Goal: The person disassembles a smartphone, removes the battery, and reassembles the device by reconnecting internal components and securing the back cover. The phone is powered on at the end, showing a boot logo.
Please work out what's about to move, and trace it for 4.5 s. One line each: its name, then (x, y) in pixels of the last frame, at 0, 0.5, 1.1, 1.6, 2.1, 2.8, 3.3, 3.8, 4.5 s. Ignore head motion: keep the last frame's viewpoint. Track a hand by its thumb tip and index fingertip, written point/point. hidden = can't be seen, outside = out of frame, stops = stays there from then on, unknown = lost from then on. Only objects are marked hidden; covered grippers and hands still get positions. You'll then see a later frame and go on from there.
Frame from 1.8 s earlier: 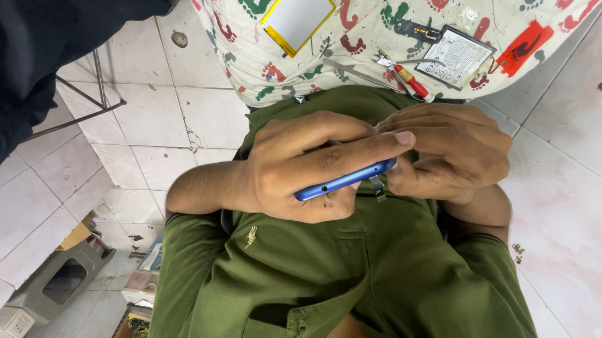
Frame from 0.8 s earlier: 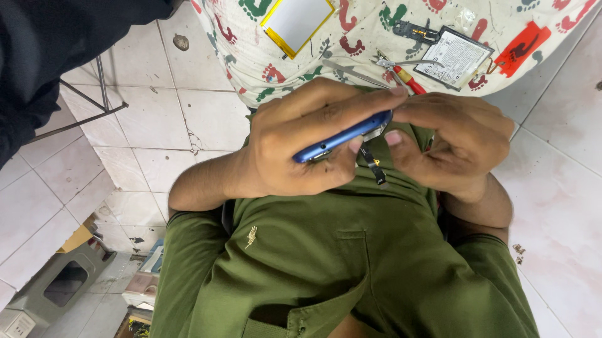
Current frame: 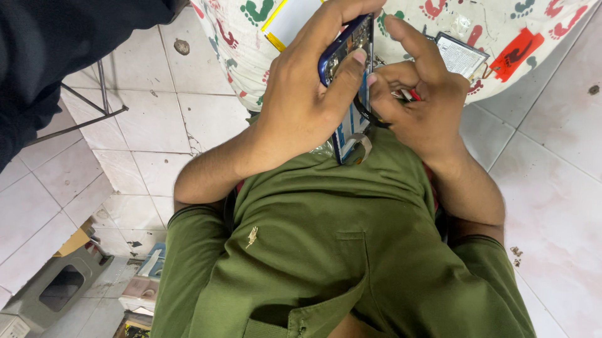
blue smartphone: (350, 86) (354, 91) (351, 88) (354, 71) (392, 86) (397, 92) (397, 99) (390, 99) (386, 59)
left hand: (352, 57)/(361, 13) (358, 62)/(375, 18) (352, 50)/(365, 11) (310, 61)/outside (381, 91)/(383, 58) (378, 105)/(374, 67) (376, 115)/(383, 66) (375, 117)/(375, 66) (358, 79)/(362, 29)
right hand: (373, 81)/(398, 25) (374, 95)/(382, 75) (370, 121)/(391, 78) (415, 77)/(456, 20) (420, 46)/outside (408, 105)/(455, 63) (406, 106)/(434, 69) (399, 97)/(418, 78) (392, 57)/outside

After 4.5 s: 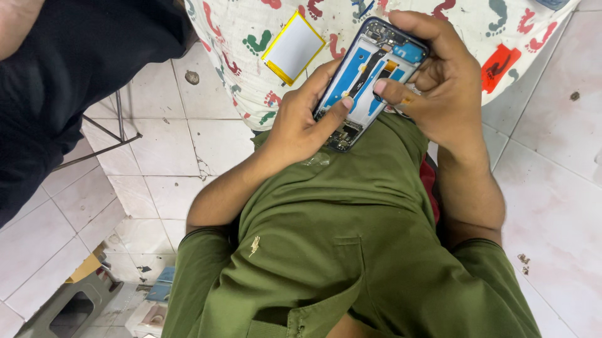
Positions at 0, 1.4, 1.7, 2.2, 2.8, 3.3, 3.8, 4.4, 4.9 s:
blue smartphone: (370, 84) (371, 71) (370, 75) (367, 77) (364, 91) (359, 102) (359, 100) (272, 67) (288, 63)
left hand: (348, 102)/(348, 60) (333, 97)/(348, 69) (332, 104)/(349, 75) (332, 109)/(355, 75) (337, 120)/(354, 93) (337, 128)/(356, 104) (336, 121)/(345, 93) (248, 63)/(211, 7) (273, 51)/outside
right hand: (375, 83)/(397, 20) (350, 102)/(365, 87) (351, 99)/(369, 94) (354, 103)/(373, 95) (355, 117)/(379, 109) (356, 130)/(376, 121) (356, 140)/(380, 119) (429, 103)/(456, 57) (449, 82)/(466, 52)

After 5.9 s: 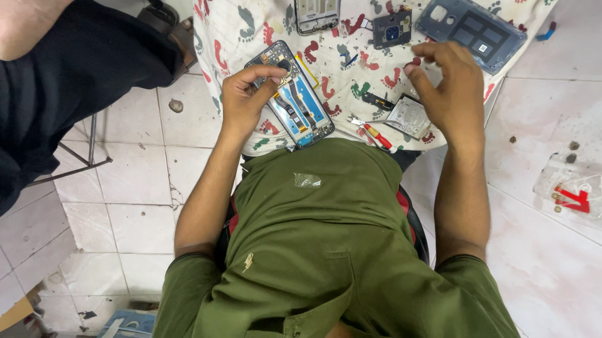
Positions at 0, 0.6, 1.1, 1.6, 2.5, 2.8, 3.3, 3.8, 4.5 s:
blue smartphone: (291, 95) (274, 93) (291, 89) (306, 96) (316, 104) (314, 106) (329, 110) (327, 121) (329, 136)
yellow-edged battery: (307, 70) (300, 75) (363, 85) (319, 114) (326, 124) (324, 125) (331, 131) (334, 139) (335, 139)
left hand: (276, 81)/(281, 74) (256, 69)/(258, 56) (263, 79)/(279, 59) (297, 110)/(292, 64) (309, 117)/(294, 64) (305, 117)/(247, 52) (318, 130)/(311, 98) (322, 146)/(309, 119) (324, 153)/(308, 131)
right hand: (402, 63)/(410, 44) (298, 92)/(305, 50) (372, 103)/(372, 91) (337, 149)/(328, 130) (334, 139)/(346, 93) (334, 142)/(345, 99) (348, 132)/(371, 99) (350, 126)/(365, 119) (358, 134)/(384, 113)

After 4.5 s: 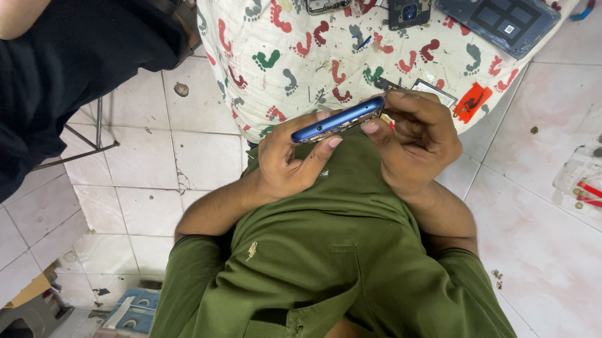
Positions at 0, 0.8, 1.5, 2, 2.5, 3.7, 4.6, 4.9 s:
blue smartphone: (339, 122) (344, 108) (323, 134) (320, 128) (319, 100) (317, 81) stops
yellow-edged battery: (346, 125) (347, 125) (341, 151) (338, 152) hidden hidden hidden hidden
left hand: (333, 141)/(317, 116) (332, 130)/(322, 100) (305, 130)/(335, 91) (306, 125)/(305, 103) (307, 99)/(305, 78) (315, 63)/(321, 55) (315, 61)/(321, 54) (315, 60)/(323, 48)
right hand: (371, 120)/(400, 97) (368, 111)/(382, 89) (350, 135)/(334, 111) (342, 129)/(332, 107) (330, 134)/(338, 116) (333, 104)/(338, 79) stops

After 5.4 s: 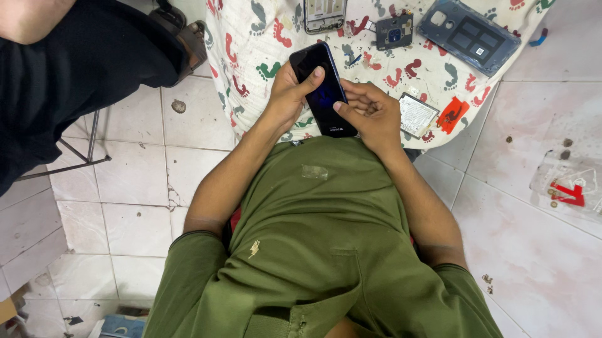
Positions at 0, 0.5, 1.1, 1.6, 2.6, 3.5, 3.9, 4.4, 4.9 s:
blue smartphone: (324, 89) (271, 77) (271, 80) (271, 81) (269, 79) stops
left hand: (322, 68)/(322, 59) (279, 56)/(270, 44) (280, 63)/(259, 50) (271, 71)/(264, 50) (267, 74)/(245, 63) (229, 65)/(216, 56) (221, 69)/(216, 63) (223, 69)/(219, 64) (223, 63)/(220, 58)
right hand: (338, 105)/(342, 82) (375, 74)/(375, 61) (385, 80)/(386, 66) (377, 91)/(380, 75) (342, 110)/(339, 90) (381, 85)/(383, 66) (443, 64)/(474, 19) (439, 54)/(462, 20) (415, 107)/(427, 85)

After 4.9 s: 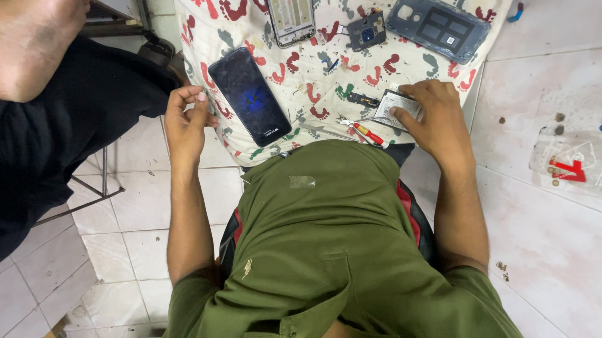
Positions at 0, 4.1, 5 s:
red screwdriver with white cap: (370, 134) (370, 134) (280, 114)
left hand: (204, 96)/(201, 91) (181, 96)/(172, 89) (273, 149)/(278, 134)

